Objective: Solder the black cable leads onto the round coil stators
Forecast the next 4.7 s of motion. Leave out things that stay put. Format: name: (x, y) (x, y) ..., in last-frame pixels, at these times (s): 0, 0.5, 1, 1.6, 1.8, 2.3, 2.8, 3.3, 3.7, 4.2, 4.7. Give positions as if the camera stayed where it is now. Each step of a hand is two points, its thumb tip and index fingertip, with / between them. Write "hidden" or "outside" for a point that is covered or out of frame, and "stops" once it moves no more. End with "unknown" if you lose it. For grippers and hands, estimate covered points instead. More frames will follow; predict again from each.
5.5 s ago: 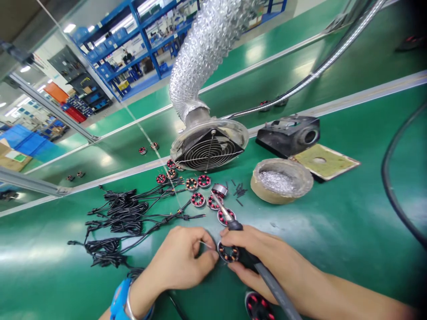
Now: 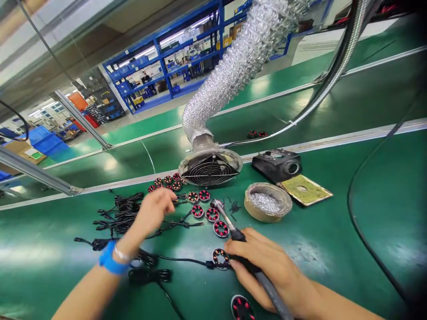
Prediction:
soldering iron: (244, 249) (237, 256) (239, 248) (226, 245) (224, 246) (225, 243) (227, 246) (223, 244) (224, 249) (223, 248) (242, 253)
thin silver solder wire: (151, 160) (163, 197) (163, 189) (164, 187) (166, 192) (167, 193) (166, 195) (164, 198) (164, 194) (162, 192) (161, 190)
round stator with copper coils: (221, 259) (217, 257) (219, 256) (218, 254) (217, 253) (215, 252) (213, 251) (213, 254) (212, 254) (214, 252) (218, 250)
bundled black cable: (141, 259) (128, 249) (122, 247) (122, 246) stops
left hand: (167, 194)/(174, 200) (207, 255)/(206, 273) (208, 252)/(200, 259) (199, 240)/(199, 251) (202, 246)/(202, 257) (202, 244)/(198, 254) (201, 243)/(201, 258) (204, 248)/(201, 261) (206, 243)/(202, 257) (205, 243)/(198, 256) (204, 245)/(198, 255)
right hand: (240, 254)/(228, 253) (229, 257)/(221, 261) (225, 249)/(214, 239) (216, 250)/(205, 239) (211, 248)/(204, 242) (211, 246)/(206, 235) (211, 248)/(204, 239) (211, 241)/(203, 241) (213, 245)/(202, 244) (214, 243)/(201, 243) (229, 247)/(212, 231)

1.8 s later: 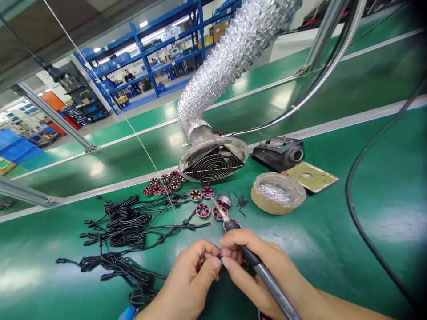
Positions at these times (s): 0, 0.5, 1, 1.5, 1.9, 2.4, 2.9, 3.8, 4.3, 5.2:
soldering iron: (247, 252) (248, 248) (252, 252) (245, 250) (246, 255) (243, 253) (274, 260) (293, 272) (302, 284) (242, 260)
round stator with copper coils: (229, 257) (228, 257) (227, 257) (228, 261) (227, 261) (232, 259) (239, 258) (239, 258) (239, 258) hidden
right hand: (230, 256)/(223, 251) (229, 253)/(223, 241) (230, 256)/(222, 247) (229, 247)/(220, 248) (231, 251)/(219, 252) (230, 247)/(216, 250) (253, 252)/(231, 236) (272, 267)/(263, 274) (279, 274)/(264, 276) (232, 255)/(218, 262)

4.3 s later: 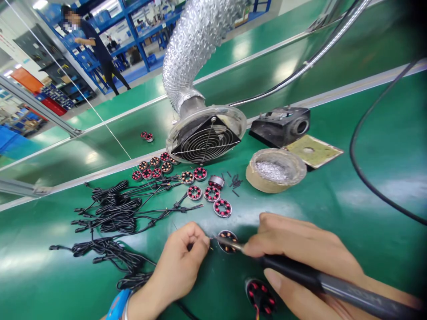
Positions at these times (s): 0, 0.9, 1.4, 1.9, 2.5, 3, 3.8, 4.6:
soldering iron: (294, 270) (231, 243) (240, 250) (239, 248) (234, 241) (291, 268) (292, 277) (292, 277)
round stator with copper coils: (228, 241) hidden hidden (218, 252) (222, 245) (225, 241) stops
bundled black cable: (111, 249) (102, 253) (103, 252) (105, 251) (106, 250) stops
left hand: (208, 235)/(201, 250) (209, 237)/(203, 255) (207, 235)/(205, 255) (217, 245)/(206, 260) (212, 236)/(199, 252) (211, 234)/(201, 251) stops
right hand: (269, 259)/(252, 263) (220, 238)/(205, 247) (224, 244)/(207, 246) (222, 245)/(207, 250) (224, 240)/(205, 237) (260, 255)/(232, 241) (267, 263)/(248, 270) (266, 259)/(252, 270)

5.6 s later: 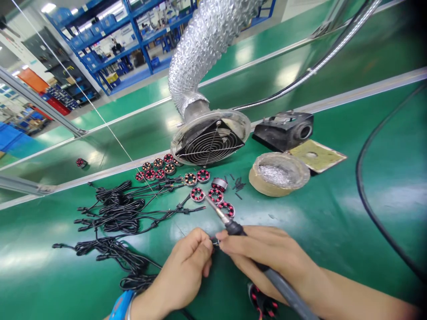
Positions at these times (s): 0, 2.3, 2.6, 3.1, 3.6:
soldering iron: (254, 254) (301, 274) (298, 277) (350, 274) (311, 234)
left hand: (210, 236)/(207, 260) (218, 237)/(208, 256) (217, 237)/(208, 257) (218, 237)/(207, 256) (212, 233)/(206, 248)
right hand: (237, 246)/(222, 248) (287, 263)/(256, 257) (279, 266)/(259, 270) (311, 259)/(283, 245) (279, 228)/(271, 229)

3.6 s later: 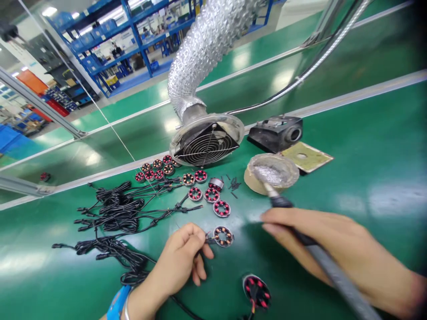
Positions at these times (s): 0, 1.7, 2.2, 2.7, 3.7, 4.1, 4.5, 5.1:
soldering iron: (297, 228) hidden hidden (172, 198) (128, 153) (252, 212) (243, 225) (247, 237)
thin silver solder wire: (148, 182) (136, 195) (145, 180) (86, 173) (90, 156) (167, 154) (171, 163) (183, 168)
round stator with copper coils: (223, 236) hidden hidden (155, 182) (113, 122) (131, 130) stops
bundled black cable: (112, 248) (135, 276) (143, 286) (83, 211) (94, 151) stops
round stator with red coils: (222, 209) (222, 209) (222, 209) (222, 209) (222, 209) (222, 209) (226, 228) (230, 242)
bundled black cable: (135, 279) (135, 279) (144, 315) (59, 222) hidden hidden hidden hidden
left hand: (208, 230)/(204, 245) (138, 267)/(150, 248) (124, 310)/(131, 297) (55, 223)/(58, 219) (44, 188)/(66, 195) (195, 210)/(204, 213) (196, 222)/(204, 222) (218, 244)/(219, 249)

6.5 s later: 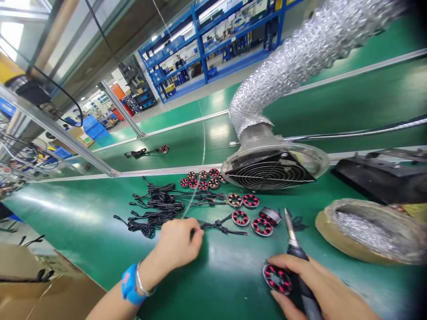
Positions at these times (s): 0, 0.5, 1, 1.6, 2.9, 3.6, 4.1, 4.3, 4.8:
soldering iron: hidden (305, 277) (320, 291) (310, 260) (303, 272) (390, 315) (387, 313) (385, 313) (386, 319)
thin silver solder wire: (199, 178) (211, 182) (252, 175) (224, 182) (212, 184) (209, 185) (212, 184) stops
bundled black cable: (141, 228) (154, 232) (165, 249) (173, 244) (168, 243) (169, 242) stops
left hand: (201, 234)/(200, 240) (211, 259)/(203, 257) (255, 249)/(254, 267) (262, 251)/(254, 265) (261, 260)/(254, 271) (257, 259)/(249, 264) (260, 259)/(249, 264) stops

